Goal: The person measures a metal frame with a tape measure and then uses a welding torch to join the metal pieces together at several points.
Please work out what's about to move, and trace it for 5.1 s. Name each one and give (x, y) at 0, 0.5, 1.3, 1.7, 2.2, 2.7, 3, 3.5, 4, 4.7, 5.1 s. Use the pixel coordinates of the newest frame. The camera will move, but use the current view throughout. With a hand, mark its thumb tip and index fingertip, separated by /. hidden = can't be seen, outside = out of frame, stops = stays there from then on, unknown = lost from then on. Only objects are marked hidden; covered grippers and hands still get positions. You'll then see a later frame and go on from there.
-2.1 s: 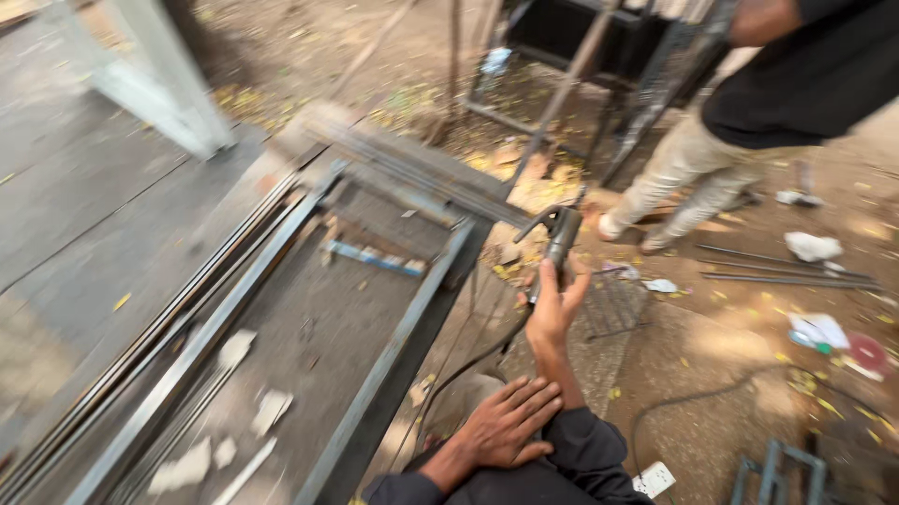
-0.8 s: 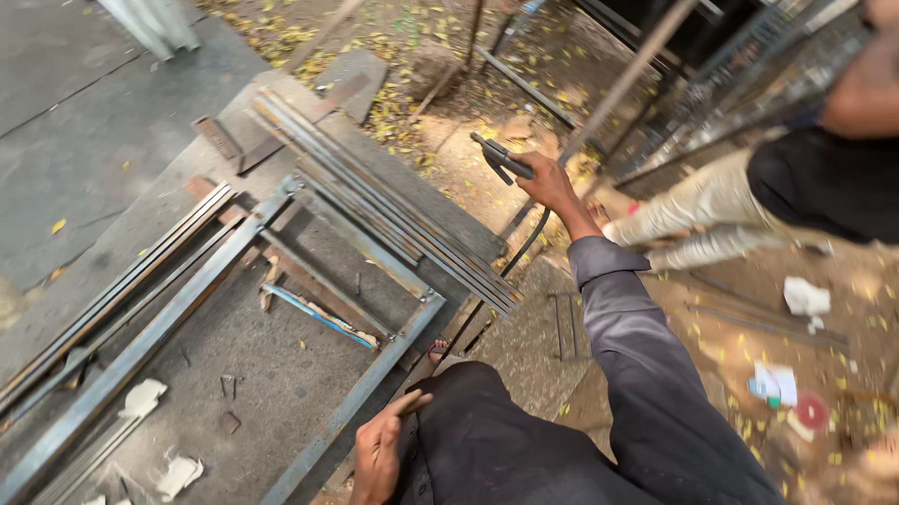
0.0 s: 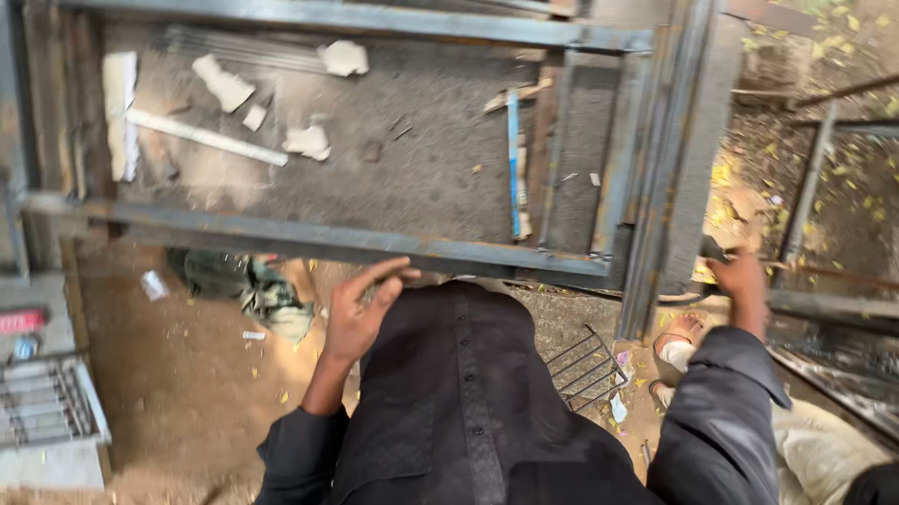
large rectangular steel frame: (330, 133) (330, 133) (304, 148) (290, 130) (198, 68) (281, 31) (280, 40) (287, 14) outside (282, 72) (298, 147)
left hand: (405, 282)/(411, 260) (249, 233)/(253, 221) (211, 221)/(219, 216) (154, 220)/(156, 200) (235, 111)/(240, 101) (297, 19)/(295, 17) (295, 17)/(304, 29) (284, 19)/(282, 24) (301, 30)/(300, 37) (230, 124)/(249, 128) (220, 242)/(230, 240)
right hand: (703, 254)/(731, 245) (623, 239)/(643, 229) (384, 252)/(381, 224) (362, 244)/(356, 213) (365, 147)/(380, 118) (468, 40)/(497, 28) (432, 77)/(476, 39) (375, 28)/outside (395, 36)/outside (410, 67)/(438, 37) (432, 42)/(450, 16)

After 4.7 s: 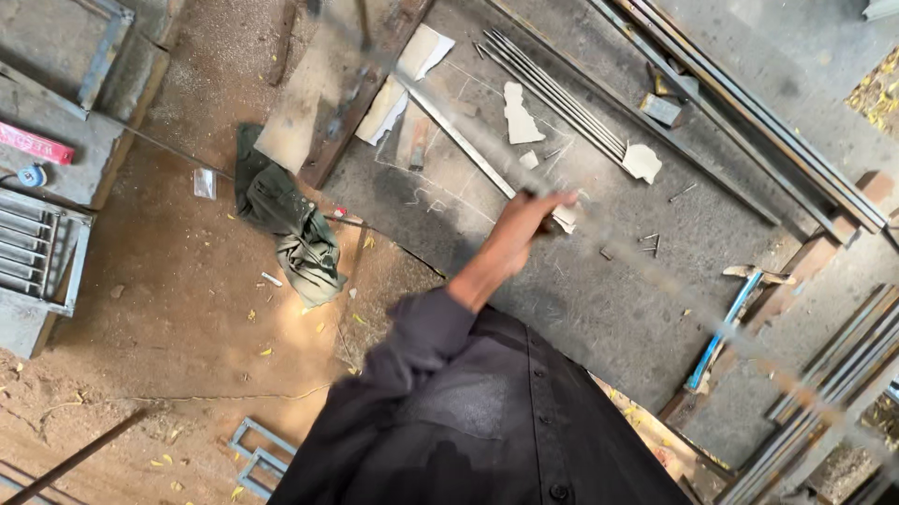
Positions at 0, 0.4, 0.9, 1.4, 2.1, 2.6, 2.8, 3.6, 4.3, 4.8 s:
large rectangular steel frame: (604, 154) (563, 218) (536, 216) (538, 205) (550, 191) (555, 196) (541, 193) (576, 201) (614, 221) (614, 221)
blue cardboard strip: (723, 331) (723, 331) (723, 331) (723, 331) (723, 331) (723, 331) (723, 331) (723, 331) (725, 326) (764, 336)
left hand: (572, 196)/(564, 197) (469, 279)/(463, 273) (450, 278)/(435, 273) (458, 252)/(446, 250) (460, 243)/(449, 239) (459, 232)/(460, 237) (459, 229)/(456, 234) (466, 236)/(464, 239) (489, 281)/(459, 294) (754, 283)/(768, 267)
right hand: (781, 256)/(811, 240) (783, 229)/(801, 213) (671, 202)/(693, 182) (661, 178)/(682, 162) (679, 170)/(702, 164) (677, 166)/(708, 157) (720, 251)/(743, 241) (805, 361)/(819, 364) (699, 337)/(713, 338) (728, 352)/(751, 357)

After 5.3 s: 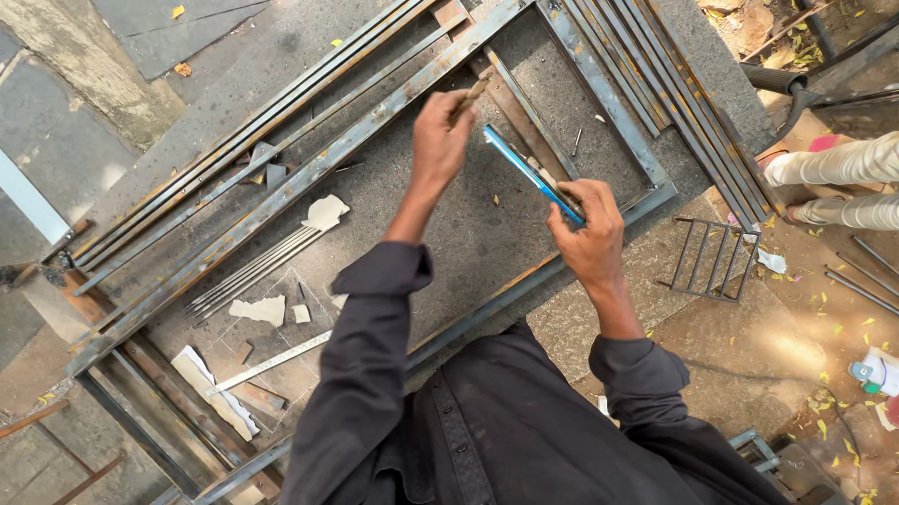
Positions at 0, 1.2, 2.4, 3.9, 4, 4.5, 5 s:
blue cardboard strip: (534, 175) (503, 228) (525, 162) (529, 135) (526, 132) (500, 138) (484, 181)
narrow tan cardboard scrap: (471, 97) (447, 207) (494, 119) (495, 81) (491, 77) (482, 87) (482, 87)
left hand: (471, 110)/(470, 100) (430, 210)/(439, 199) (477, 110)/(493, 120) (502, 93)/(477, 85) (501, 89)/(477, 82) (450, 142)/(431, 129) (294, 366)/(293, 357)
right hand: (555, 204)/(567, 183) (548, 234)/(546, 227) (546, 192)/(547, 174) (546, 173)/(551, 159) (543, 174)/(548, 159) (522, 194)/(531, 169) (443, 315)/(435, 302)

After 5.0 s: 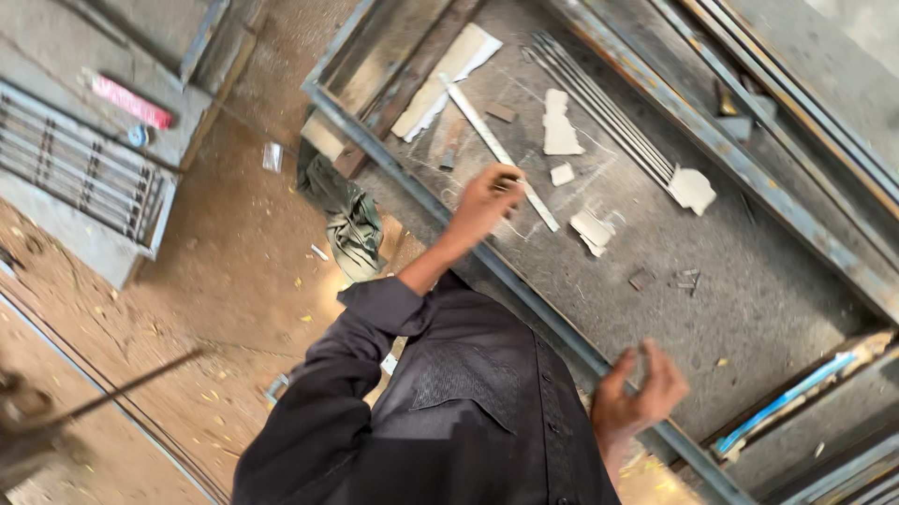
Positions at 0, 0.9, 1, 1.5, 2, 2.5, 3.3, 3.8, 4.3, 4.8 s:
long torn beige and white cardboard strip: (445, 81) (445, 81) (445, 81) (452, 82) (443, 55) (443, 50) (435, 61) (435, 61) (435, 61) (438, 51)
small cardboard piece with printed logo: (591, 231) hidden hidden hidden hidden hidden (596, 230) (527, 168) (497, 24) outside
steel ruler: (499, 151) (499, 151) (496, 149) (512, 170) stops
left hand: (525, 188)/(524, 179) (414, 138)/(405, 125) (419, 141)/(405, 125) (422, 145)/(404, 127) (406, 109)/(385, 82) (410, 109)/(400, 91) (468, 148)/(460, 132) (523, 169)/(535, 166) (462, 77)/(451, 53) (424, 107)/(414, 79)
right hand: (632, 351)/(649, 344) (479, 96)/(487, 83) (458, 105)/(474, 83) (491, 96)/(509, 75) (466, 36)/(489, 14) (488, 51)/(515, 29) (609, 225)/(628, 205) (540, 171)/(538, 159) (507, 19)/(513, 5) outside

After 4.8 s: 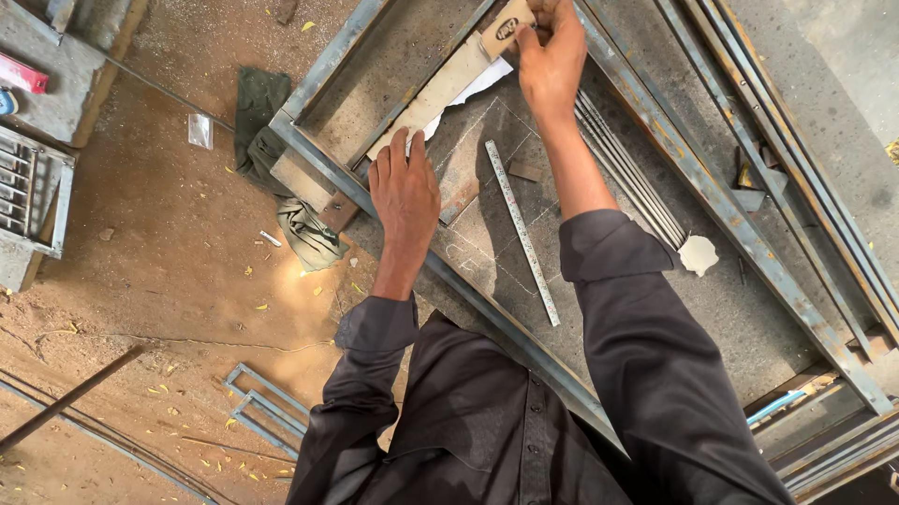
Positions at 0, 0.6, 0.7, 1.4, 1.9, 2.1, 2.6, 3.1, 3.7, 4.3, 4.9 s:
long torn beige and white cardboard strip: (441, 95) (452, 85) (453, 84) (431, 122) (424, 111) (422, 111) (433, 99) (432, 105) (435, 96) (448, 99) (448, 99)
small cardboard piece with printed logo: (507, 28) (521, 49) (522, 50) (517, 68) (501, 66) (495, 58) (481, 45) (484, 46) (486, 43) (504, 37) (504, 37)
long thin flat steel bar: (759, 168) (759, 168) (759, 168) (759, 168) (759, 168) (759, 168) (759, 168) (759, 168) (759, 168) (759, 168) (738, 145)
left hand: (427, 165)/(416, 134) (428, 143)/(413, 120) (435, 136)/(414, 117) (472, 106)/(459, 75) (441, 92)/(449, 80) (444, 89)/(451, 80) (458, 94)/(461, 76) (459, 121)/(456, 80) (439, 127)/(447, 92) (445, 187)/(441, 154) (489, 220)/(490, 206)
right hand: (524, 27)/(527, 8) (539, 54)/(543, 30) (539, 53)/(544, 32) (530, 73)/(531, 51) (517, 67)/(520, 47) (513, 56)/(518, 35) (496, 46)/(500, 36) (500, 36)/(502, 28) (505, 29)/(507, 22) (523, 73)/(548, 61) (810, 244)/(824, 238)

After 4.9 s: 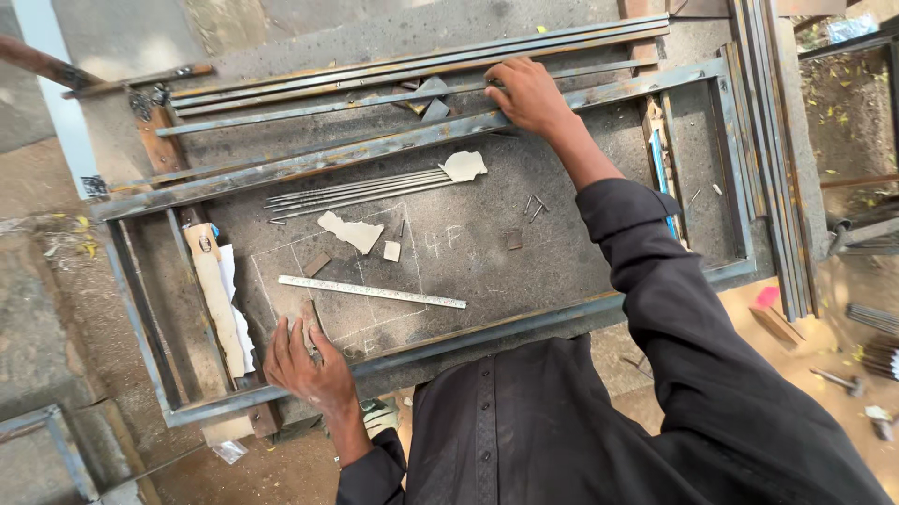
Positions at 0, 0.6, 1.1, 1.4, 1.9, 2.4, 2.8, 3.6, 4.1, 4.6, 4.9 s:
long thin flat steel bar: (405, 95) (449, 127) (460, 205) (461, 224) (446, 244) (439, 246) (448, 246) stops
long thin flat steel bar: (365, 143) (365, 143) (365, 143) hidden hidden hidden hidden (392, 132) (372, 170) (420, 185) (416, 182)
left hand: (311, 326)/(298, 320) (323, 297)/(304, 283) (328, 253)/(297, 248) (333, 267)/(319, 260) (333, 282)/(337, 283) (320, 291)/(307, 290) (328, 296)/(315, 293) (309, 336)/(301, 330) (296, 258)/(288, 250) (297, 213)/(271, 215) (301, 219)/(273, 221)
right hand: (493, 87)/(495, 74) (527, 114)/(523, 110) (519, 205)/(513, 194) (520, 226)/(512, 214) (521, 229)/(505, 220) (516, 231)/(505, 220) (515, 231)/(506, 218) (383, 132)/(379, 120) (425, 153)/(425, 145) (443, 176)/(437, 167) (447, 177)/(443, 167)

